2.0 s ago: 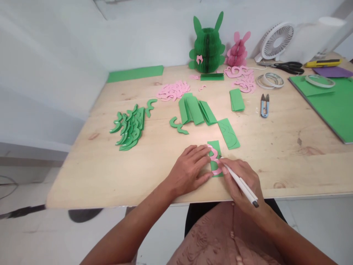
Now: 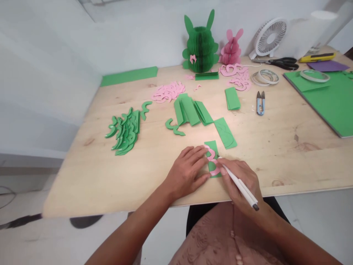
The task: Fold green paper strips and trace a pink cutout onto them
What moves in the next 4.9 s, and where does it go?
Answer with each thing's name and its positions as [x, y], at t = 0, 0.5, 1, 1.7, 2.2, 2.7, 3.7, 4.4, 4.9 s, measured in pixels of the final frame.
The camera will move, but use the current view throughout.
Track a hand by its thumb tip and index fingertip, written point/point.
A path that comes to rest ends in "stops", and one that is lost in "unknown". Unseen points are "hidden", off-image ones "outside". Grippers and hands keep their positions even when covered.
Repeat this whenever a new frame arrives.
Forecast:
white pen: [240, 186] [236, 193] [245, 176] [245, 185] [240, 187] [239, 189] [238, 189] [241, 189] [247, 190]
right hand: [225, 171]/[214, 163] [221, 174]/[211, 166] [222, 172]/[220, 170] [225, 174]/[219, 165] [225, 175]/[218, 165] [223, 175]/[216, 165] [223, 176]/[216, 166] [224, 176]/[217, 165] [226, 179]/[218, 169]

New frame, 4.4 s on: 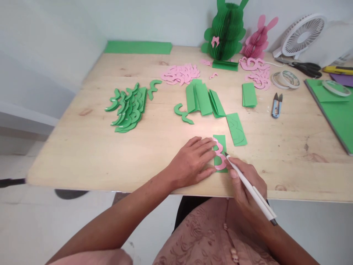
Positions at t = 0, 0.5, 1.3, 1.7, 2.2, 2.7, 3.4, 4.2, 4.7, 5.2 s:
white pen: [251, 188] [257, 191] [255, 188] [254, 189] [254, 189] [256, 181] [251, 174] [250, 175] [252, 176] [255, 176]
right hand: [233, 173]/[227, 161] [235, 176]/[228, 165] [233, 175]/[227, 164] [233, 176]/[226, 166] [233, 176]/[227, 165] [233, 172]/[226, 166] [228, 169]/[224, 168] [229, 169]/[224, 170] [230, 169]/[225, 169] [232, 169]/[228, 170]

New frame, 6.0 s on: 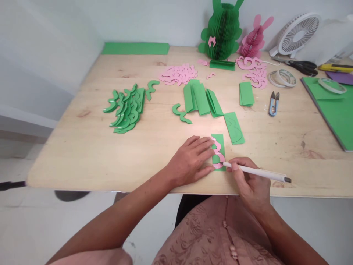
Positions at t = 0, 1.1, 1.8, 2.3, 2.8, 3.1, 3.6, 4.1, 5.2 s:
white pen: [256, 172] [247, 167] [243, 166] [244, 167] [247, 168] [249, 169] [244, 167] [242, 167] [248, 169]
right hand: [234, 165]/[230, 167] [226, 161]/[222, 158] [225, 159]/[221, 157] [225, 160]/[221, 157] [228, 161]/[223, 159] [229, 162]/[224, 160] [225, 161]/[221, 157] [225, 161]/[220, 157] [229, 161]/[224, 159]

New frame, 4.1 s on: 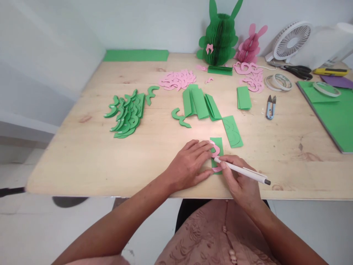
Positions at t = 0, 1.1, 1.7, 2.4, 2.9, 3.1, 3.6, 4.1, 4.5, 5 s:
white pen: [241, 170] [247, 172] [249, 174] [251, 176] [252, 178] [252, 178] [253, 179] [254, 180] stops
right hand: [223, 164]/[218, 161] [227, 164]/[223, 163] [229, 165]/[225, 164] [230, 167]/[227, 166] [231, 168]/[227, 167] [232, 169]/[228, 168] [231, 170]/[228, 169] [232, 171]/[228, 171] stops

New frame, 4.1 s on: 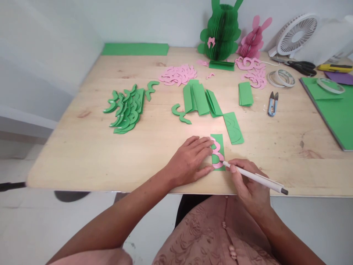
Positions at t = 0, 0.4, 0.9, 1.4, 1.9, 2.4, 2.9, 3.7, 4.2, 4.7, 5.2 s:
white pen: [254, 177] [254, 178] [253, 179] [261, 177] [252, 177] [251, 177] [251, 177] [238, 187] [235, 184] stops
right hand: [232, 167]/[228, 167] [233, 168]/[228, 168] [232, 169]/[227, 169] [235, 167]/[231, 165] [230, 168]/[226, 167] [229, 168]/[225, 168] [228, 168]/[223, 166] [226, 170]/[219, 160] stops

